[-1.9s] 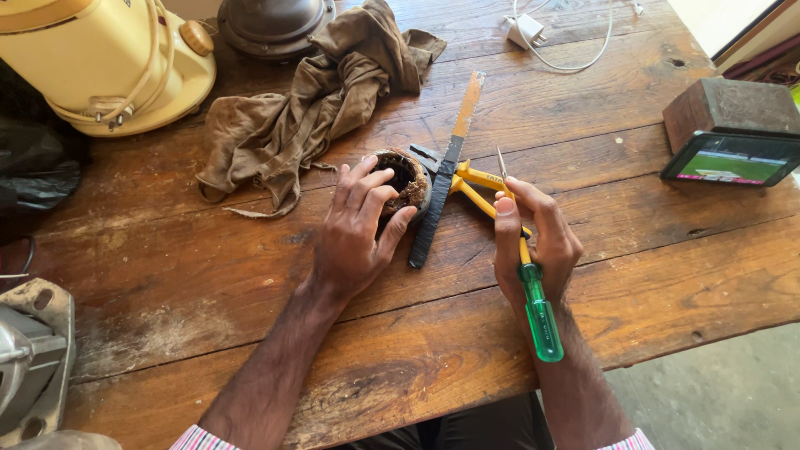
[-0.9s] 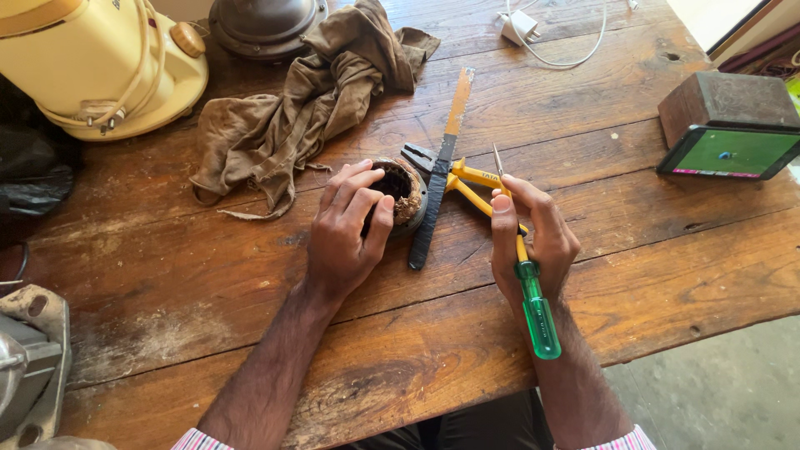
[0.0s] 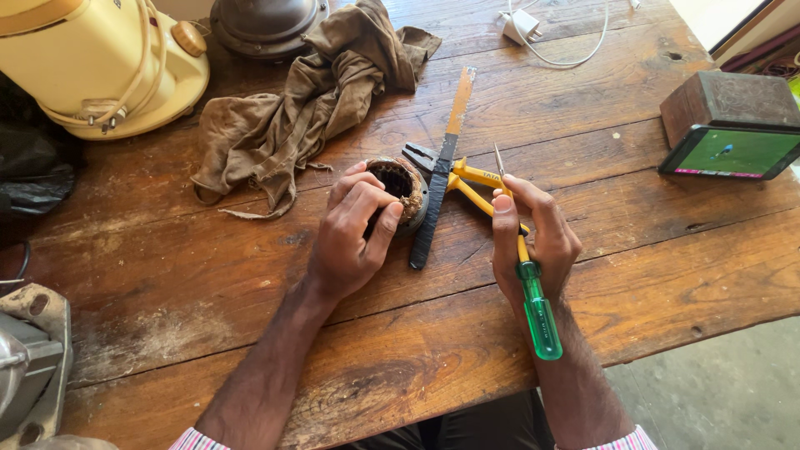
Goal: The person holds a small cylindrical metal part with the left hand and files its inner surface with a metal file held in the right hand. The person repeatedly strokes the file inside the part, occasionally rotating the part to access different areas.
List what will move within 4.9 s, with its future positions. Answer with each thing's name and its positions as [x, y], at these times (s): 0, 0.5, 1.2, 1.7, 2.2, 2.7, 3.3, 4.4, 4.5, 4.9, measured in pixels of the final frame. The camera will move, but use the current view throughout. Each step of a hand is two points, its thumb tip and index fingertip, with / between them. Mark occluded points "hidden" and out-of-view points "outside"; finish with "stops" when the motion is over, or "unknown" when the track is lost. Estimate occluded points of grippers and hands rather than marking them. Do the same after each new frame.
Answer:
left hand: [399, 207]/[395, 210] [396, 206]/[394, 207] [422, 222]/[391, 204] [418, 220]/[399, 207] stops

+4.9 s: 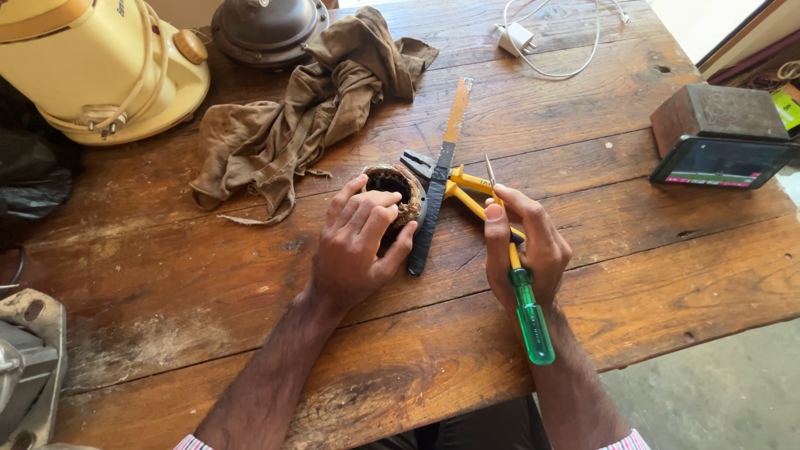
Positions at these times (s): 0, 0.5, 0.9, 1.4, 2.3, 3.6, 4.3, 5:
green-handled screwdriver with yellow shaft: [515, 261] [510, 263] [511, 261] [510, 261] [509, 260] [509, 259] [505, 261] [499, 262]
left hand: [413, 226]/[395, 216] [412, 225]/[396, 216] [412, 223]/[391, 209] [412, 225]/[387, 200] stops
right hand: [495, 205]/[502, 186] [489, 206]/[496, 187] [491, 204]/[499, 186] [490, 205]/[497, 185] [489, 204]/[496, 187] [489, 205]/[496, 187] [486, 206]/[493, 190] [479, 209]/[485, 190]

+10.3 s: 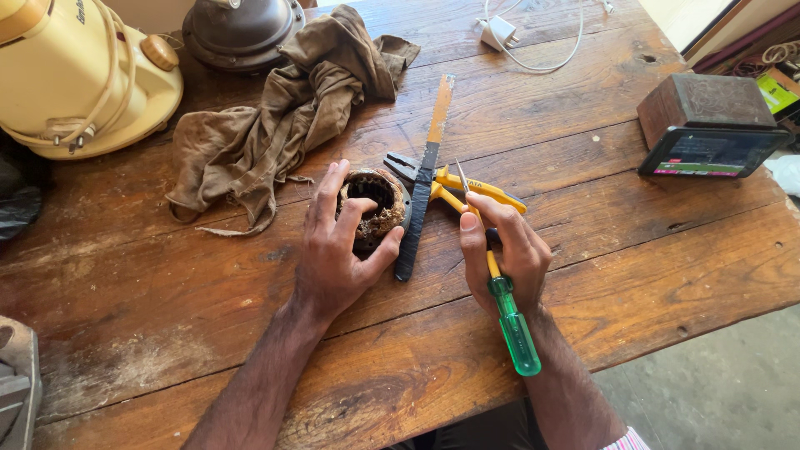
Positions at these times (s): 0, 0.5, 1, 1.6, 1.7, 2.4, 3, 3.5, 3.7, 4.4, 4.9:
left hand: [398, 233]/[373, 207] [398, 231]/[374, 209] [398, 231]/[376, 213] [399, 233]/[377, 215] [398, 233]/[378, 215] [401, 234]/[372, 215] [399, 232]/[375, 214] [410, 239]/[365, 215] [412, 239]/[370, 217] [410, 240]/[378, 225] [406, 240]/[372, 226]

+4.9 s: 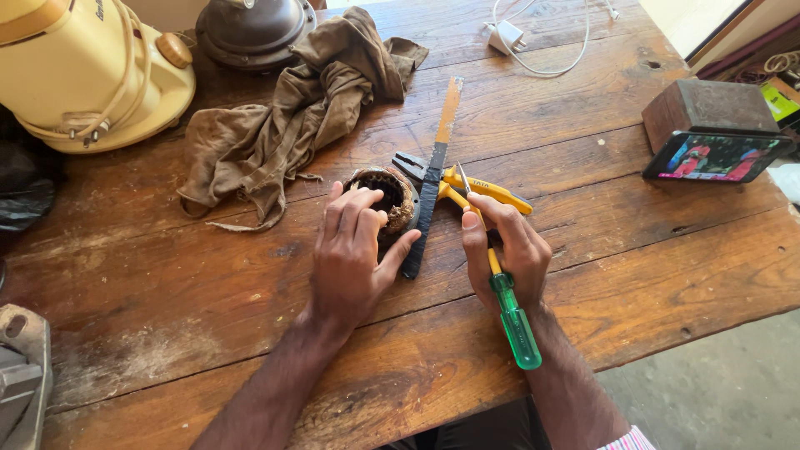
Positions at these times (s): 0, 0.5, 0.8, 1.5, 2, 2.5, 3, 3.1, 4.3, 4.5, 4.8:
left hand: [416, 235]/[383, 221] [414, 235]/[384, 216] [415, 235]/[385, 214] [414, 236]/[385, 214] [414, 236]/[386, 212] [414, 236]/[386, 212] [412, 237]/[384, 218] [411, 237]/[383, 218] [389, 227]/[379, 210] [391, 226]/[377, 210] [388, 236]/[379, 212]

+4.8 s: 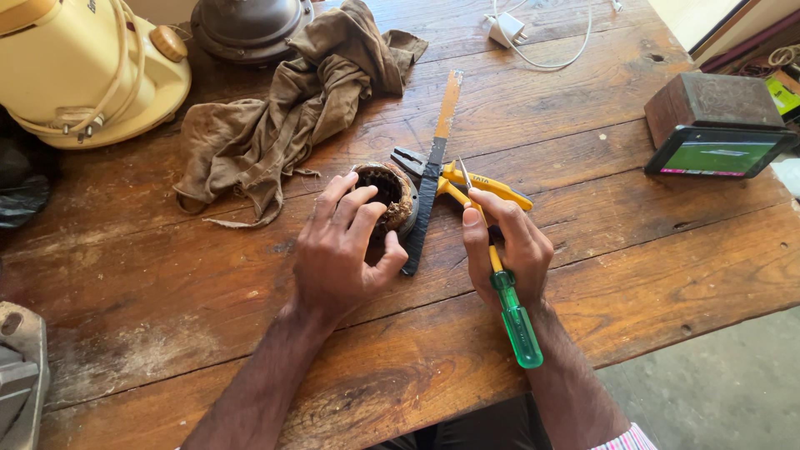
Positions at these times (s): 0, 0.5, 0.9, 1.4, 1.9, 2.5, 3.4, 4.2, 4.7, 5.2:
green-handled screwdriver with yellow shaft: [498, 264] [494, 264] [494, 264] [494, 265] hidden hidden [497, 248] [488, 236] [476, 241] [493, 257]
left hand: [386, 232]/[377, 208] [389, 220]/[376, 212] [385, 223]/[374, 209] [390, 219]/[378, 213] [389, 217]/[377, 208] [389, 218]/[377, 209] [386, 219]/[369, 195] [391, 219]/[378, 194] [394, 213]/[369, 203] [404, 211]/[386, 197]
right hand: [473, 208]/[478, 188] [470, 208]/[475, 188] [470, 208]/[476, 189] [470, 212]/[474, 192] [442, 411]/[434, 358] outside [474, 199]/[471, 171] [464, 190]/[461, 169] [445, 205]/[443, 184] [445, 211]/[451, 196]

